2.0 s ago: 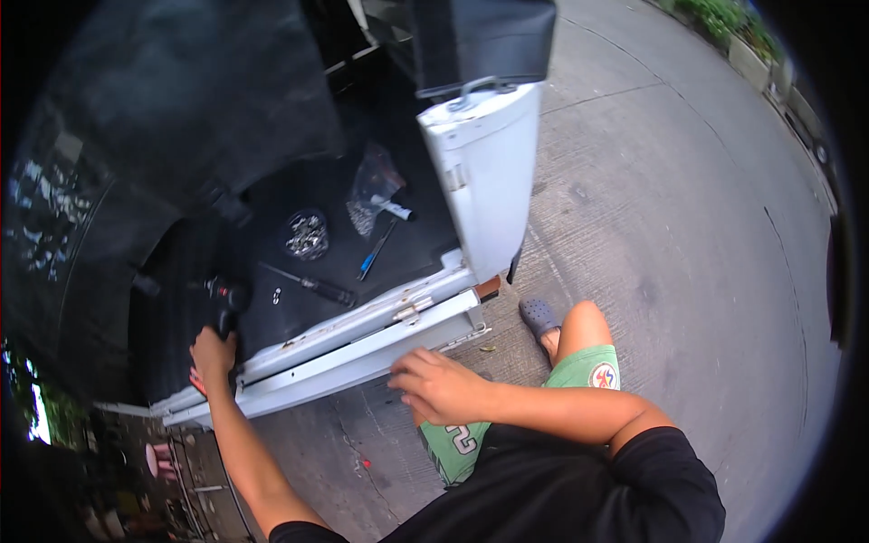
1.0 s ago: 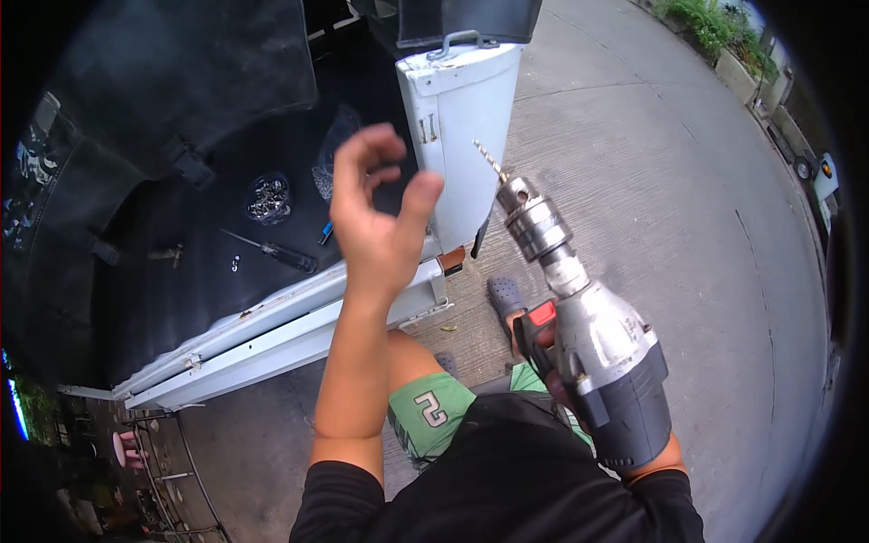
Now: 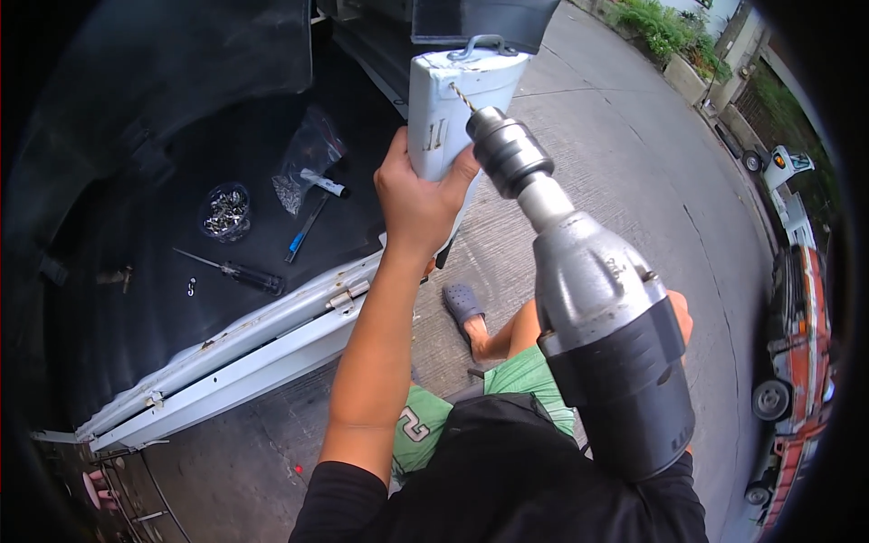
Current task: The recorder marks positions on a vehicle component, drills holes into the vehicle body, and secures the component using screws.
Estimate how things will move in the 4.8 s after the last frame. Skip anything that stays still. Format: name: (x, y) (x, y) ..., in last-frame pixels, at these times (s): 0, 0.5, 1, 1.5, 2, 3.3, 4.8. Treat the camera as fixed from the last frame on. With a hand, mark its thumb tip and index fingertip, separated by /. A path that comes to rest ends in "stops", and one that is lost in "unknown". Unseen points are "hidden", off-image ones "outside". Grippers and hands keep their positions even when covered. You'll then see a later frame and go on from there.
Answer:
cordless drill with silver and black body: (604, 315) (619, 288) (605, 299) (595, 281) (600, 290) (571, 285) (542, 311)
left hand: (486, 148)/(447, 133) (481, 151)/(442, 132) (479, 158)/(445, 131) (469, 156)/(437, 129) (479, 155)/(443, 126) (460, 155)/(431, 131) (455, 160)/(423, 138)
right hand: (574, 310)/(586, 257) (567, 264)/(579, 216) (564, 301)/(574, 244) (610, 354)/(617, 292) (586, 320)/(579, 247) (561, 331)/(565, 243) (541, 331)/(557, 255)

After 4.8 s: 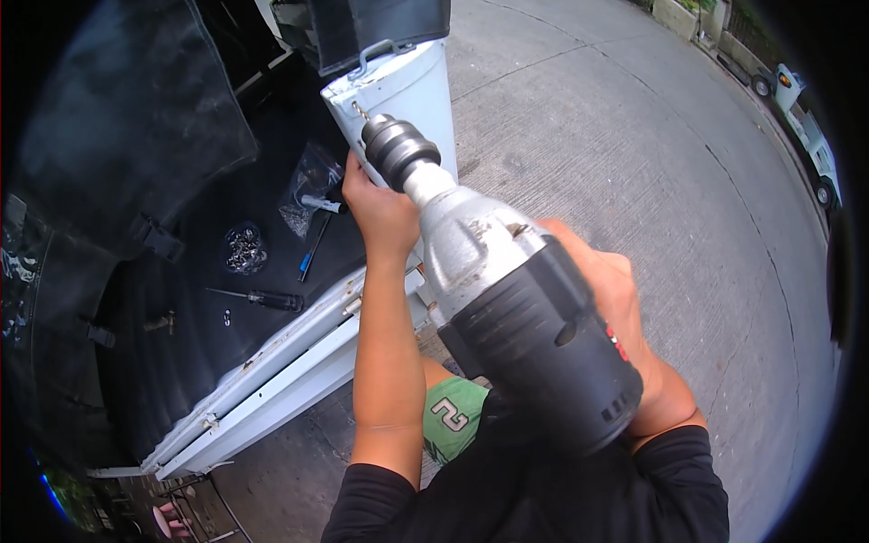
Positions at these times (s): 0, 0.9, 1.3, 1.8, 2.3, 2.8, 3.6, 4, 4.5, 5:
cordless drill with silver and black body: (505, 288) (514, 276) (535, 303) (273, 387) (171, 325) (178, 325) stops
screwdriver with dark handle: (257, 297) (257, 297) (257, 297) (257, 297) (257, 297) (257, 300) (474, 353) (463, 344) (493, 337) (500, 326)
small metal fastener with screw: (227, 318) (227, 318) (227, 318) (227, 318) (227, 318) hidden hidden (321, 309) (361, 299) (368, 295)
left hand: (427, 157)/(393, 145) (419, 167)/(394, 143) (418, 218)/(351, 191) (343, 405)/(321, 391) (187, 314)/(165, 317) (229, 316)/(224, 317) (220, 321)/(218, 321) (301, 318)/(294, 310) (359, 313)/(355, 296) (368, 302)/(360, 290)
right hand: (506, 308)/(505, 229) (509, 298)/(511, 226) (520, 331)/(514, 263) (367, 442)/(307, 373) (411, 399)/(389, 372) (278, 319)/(267, 310) (499, 369)/(484, 347) (498, 359)/(479, 335) (532, 350)/(514, 326) (540, 349)/(520, 323)

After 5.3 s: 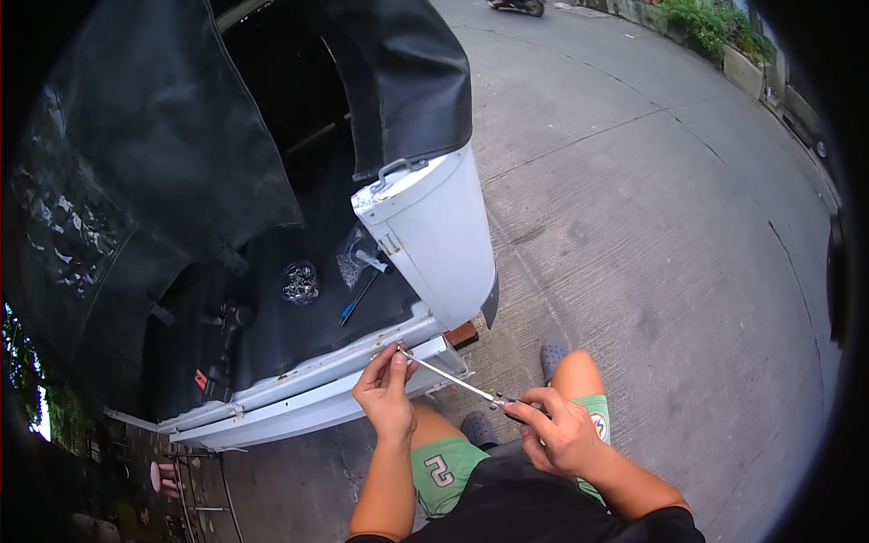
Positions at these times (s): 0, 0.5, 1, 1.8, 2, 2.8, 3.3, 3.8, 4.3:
screwdriver with dark handle: (494, 400) (495, 396) (480, 389) (487, 382) (498, 380) (524, 350) (506, 353) (474, 371) (479, 384)
small metal fastener with screw: (399, 349) (397, 344) (395, 339) (394, 333) (396, 319) (395, 233) (403, 216) (426, 204) (490, 193)
right hand: (534, 426)/(514, 407) (532, 418)/(519, 398) (518, 417)/(492, 397) (512, 409)/(503, 388) (527, 404)/(523, 387) (545, 396)/(563, 357) (552, 401)/(545, 373) (553, 438)/(498, 394) (545, 455)/(490, 419)

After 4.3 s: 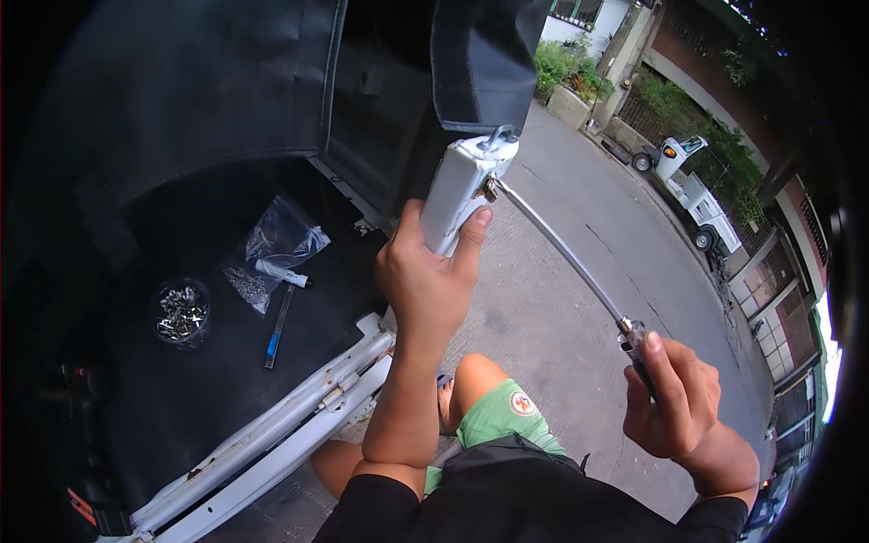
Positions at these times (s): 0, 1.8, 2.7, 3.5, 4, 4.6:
cordless drill with silver and black body: (82, 400) (82, 400) (82, 400) (82, 400) (84, 404) (460, 532)
screwdriver with dark handle: (622, 323) (628, 303) (604, 350) (435, 418) (210, 392) (232, 383)
small metal fastener with screw: (492, 187) (471, 172) (453, 282) (166, 394) (165, 405) (165, 405)
left hand: (486, 211)/(450, 213) (482, 187)/(452, 160) (432, 286)/(425, 288) (147, 389)/(132, 385) (100, 433)/(69, 415) (390, 512)/(355, 505)
right hand: (641, 366)/(653, 332) (650, 336)/(649, 298) (604, 384)/(599, 345) (445, 434)/(415, 419) (278, 422)/(240, 409) (449, 526)/(398, 483)

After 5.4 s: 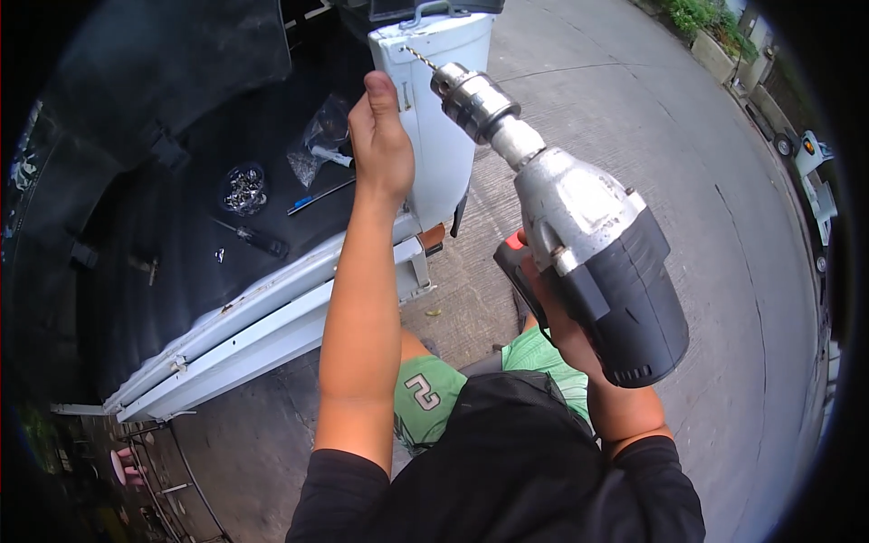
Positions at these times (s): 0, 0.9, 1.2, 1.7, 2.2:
cordless drill with silver and black body: (597, 251) (551, 263) (570, 254) (601, 264) (580, 253)
left hand: (378, 66)/(413, 91) (420, 104)/(432, 82) (414, 112)/(432, 77) (393, 113)/(422, 114) (403, 112)/(421, 118)
right hand: (531, 270)/(537, 237) (544, 262)/(555, 186) (545, 262)/(561, 188) (574, 300)/(585, 256) (535, 290)/(545, 238)

